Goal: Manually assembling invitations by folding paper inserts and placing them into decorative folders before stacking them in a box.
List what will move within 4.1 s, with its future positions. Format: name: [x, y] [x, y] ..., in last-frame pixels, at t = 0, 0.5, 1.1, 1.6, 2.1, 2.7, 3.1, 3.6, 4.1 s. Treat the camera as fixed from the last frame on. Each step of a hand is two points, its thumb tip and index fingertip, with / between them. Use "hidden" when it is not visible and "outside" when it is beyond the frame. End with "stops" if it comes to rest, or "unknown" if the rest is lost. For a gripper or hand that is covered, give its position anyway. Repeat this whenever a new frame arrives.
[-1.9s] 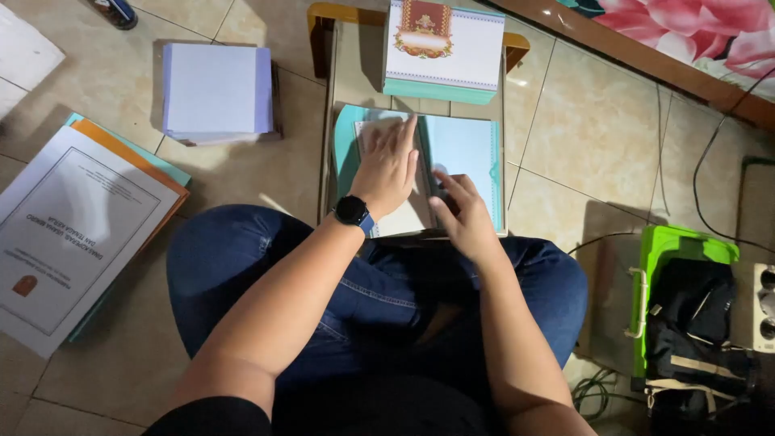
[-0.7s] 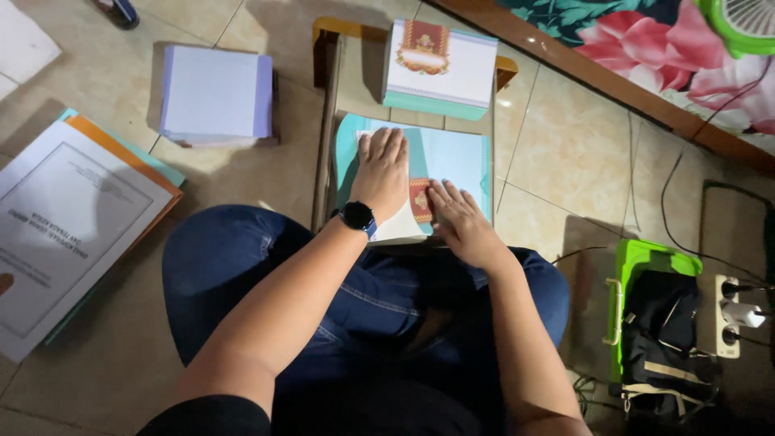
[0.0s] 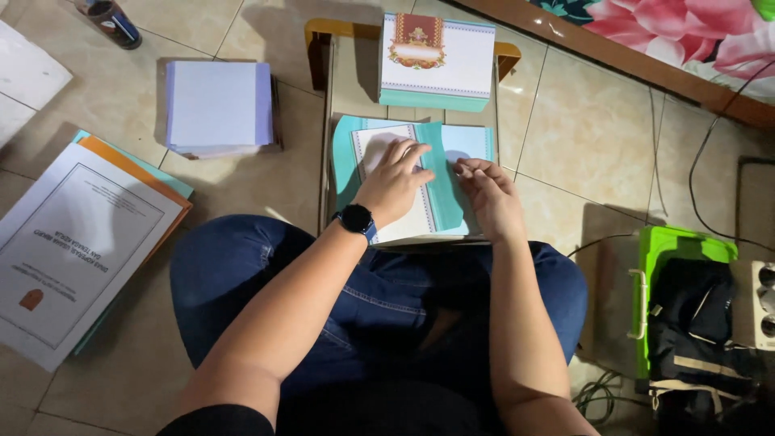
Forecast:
teal and white invitation card: [406, 182] [395, 181] [395, 183] [390, 185] [394, 184] [473, 191] [459, 77] [447, 53] [438, 53]
left hand: [414, 175]/[429, 174] [409, 171]/[417, 167] [393, 161]/[386, 130] [397, 164]/[387, 131] [396, 242]/[402, 183] [426, 198]/[431, 197] [423, 98]/[389, 52] [416, 104]/[404, 56] [412, 95]/[399, 61]
right hand: [477, 172]/[466, 160] [444, 185]/[430, 183] [415, 174]/[408, 145] [422, 214]/[414, 177] [457, 231]/[429, 224] [487, 215]/[509, 179] [497, 127]/[512, 95] [490, 95]/[502, 61] [467, 99]/[482, 69]

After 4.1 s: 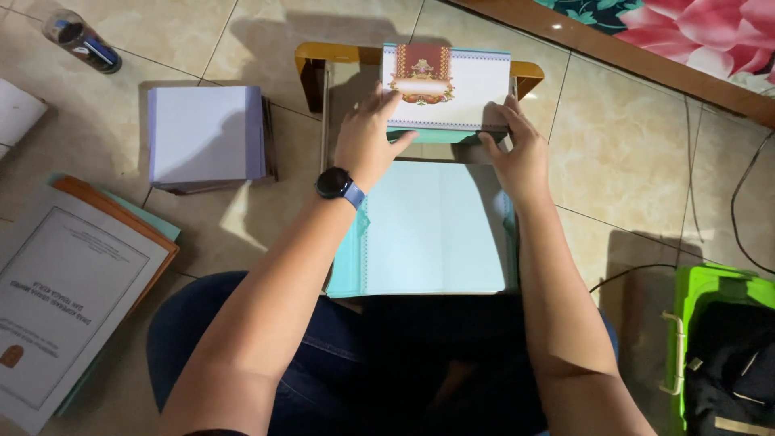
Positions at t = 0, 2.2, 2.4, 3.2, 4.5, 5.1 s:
teal and white invitation card: [446, 88] [455, 135] stops
left hand: [416, 134]/[400, 96] [481, 274]/[495, 248] [442, 253]/[449, 226] [425, 253]/[430, 226] stops

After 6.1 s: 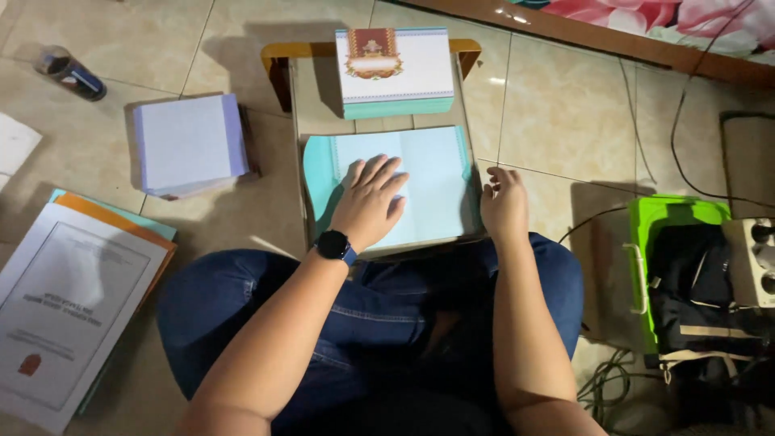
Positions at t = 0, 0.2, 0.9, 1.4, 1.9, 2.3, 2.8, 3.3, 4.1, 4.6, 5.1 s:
teal and white invitation card: [408, 189] [408, 189] [408, 186] [388, 185] [387, 187] [392, 184] [365, 193] [336, 206] [349, 205] [368, 199] [378, 157]
left hand: [404, 200]/[406, 176] [404, 202]/[406, 177] [402, 197]/[403, 175] [379, 185]/[382, 164] [386, 162]/[387, 167] [393, 169]/[390, 169] [354, 179]/[331, 124] [373, 186]/[374, 156] [374, 195]/[397, 183] [393, 233]/[408, 184] [337, 140]/[337, 133]
right hand: [488, 190]/[489, 171] [479, 182]/[481, 186] [465, 187]/[477, 169] [421, 202]/[400, 192] [399, 213]/[401, 189] [431, 192]/[417, 170] [392, 227]/[388, 196] [393, 199]/[385, 165] [410, 260]/[406, 254] [472, 165]/[454, 162] [476, 162]/[450, 161]

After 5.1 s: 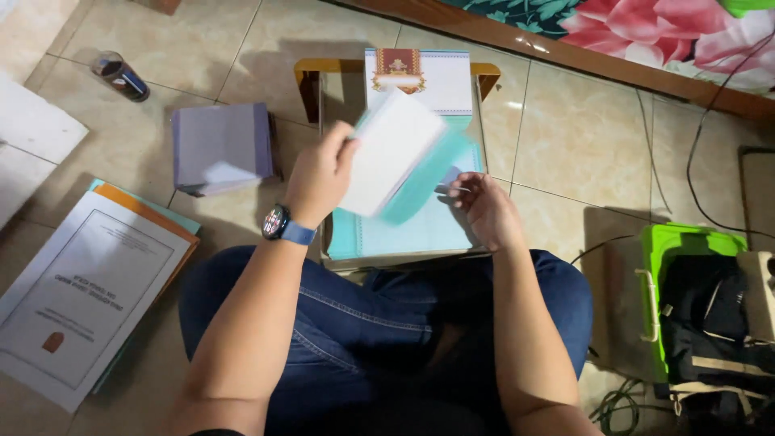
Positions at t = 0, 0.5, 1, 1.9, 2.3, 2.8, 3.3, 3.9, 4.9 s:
teal and white invitation card: [400, 157] [398, 195] [379, 204] [379, 209] [391, 211] [393, 202] [384, 204] stops
left hand: [359, 145]/[359, 139] [372, 186]/[361, 141] [394, 190]/[393, 162] [388, 192]/[387, 165] [387, 193]/[387, 168] [408, 207]/[421, 201] [399, 193]/[402, 192] [391, 194]/[384, 166] [393, 193]/[385, 162]
right hand: [489, 176]/[464, 174] [437, 205]/[440, 187] [413, 218]/[407, 207] [421, 243]/[411, 206] [405, 200]/[394, 165] [437, 210]/[442, 175] [424, 220]/[421, 226] [404, 187]/[389, 158] [407, 191]/[393, 162]

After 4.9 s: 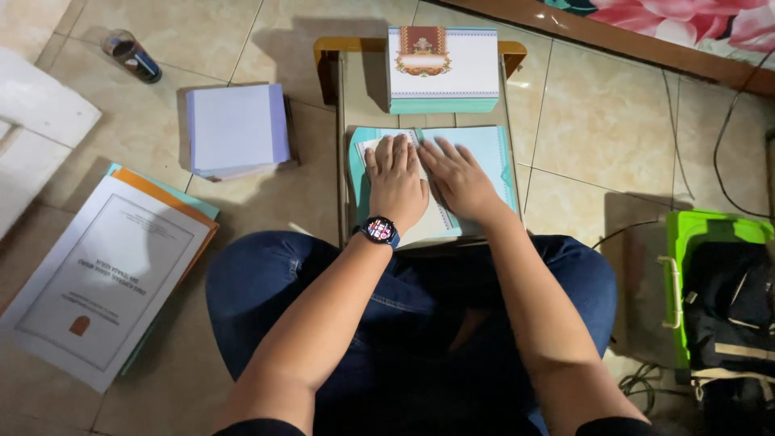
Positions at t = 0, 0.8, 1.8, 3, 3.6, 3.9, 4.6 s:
teal and white invitation card: [414, 194] [407, 168] [450, 61] [442, 62] stops
teal and white invitation card: [487, 155] [487, 155] [487, 155] [487, 155] [487, 155] [471, 173] [412, 180]
left hand: [420, 179]/[410, 147] [414, 218]/[432, 201] [410, 109]/[396, 77] [406, 105]/[395, 76] [453, 204]/[456, 178] [445, 205]/[443, 188] [431, 178]/[432, 147]
right hand: [433, 177]/[420, 146] [489, 198]/[473, 186] [495, 97]/[502, 66] [491, 108]/[497, 83] [491, 200]/[517, 177] [504, 188]/[504, 174] [446, 211]/[436, 194]

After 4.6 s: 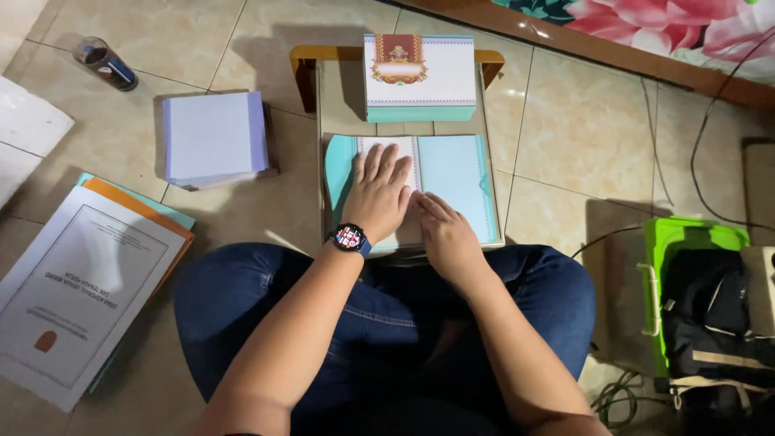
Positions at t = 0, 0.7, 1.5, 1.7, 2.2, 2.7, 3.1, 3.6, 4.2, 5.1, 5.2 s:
teal and white invitation card: [381, 194] [374, 196] [382, 192] [379, 193] [369, 194] [412, 156] [407, 179] [387, 201] [394, 202] [397, 196] [398, 195]
left hand: [407, 189]/[409, 158] [397, 186]/[399, 156] [406, 193]/[428, 191] [411, 199]/[423, 193] [395, 197]/[404, 191] [378, 156]/[373, 153] [377, 174]/[345, 128] [402, 180]/[394, 140] [406, 191]/[401, 158] [414, 202]/[429, 195] [413, 200]/[429, 195]
right hand: [422, 222]/[412, 205] [432, 232]/[414, 199] [464, 189]/[461, 202] [477, 181]/[468, 197] [463, 189]/[453, 196] [467, 184]/[456, 165] [445, 196]/[453, 171] [421, 215]/[413, 209] [425, 172]/[408, 145] [474, 177]/[457, 174] [469, 185]/[456, 180]

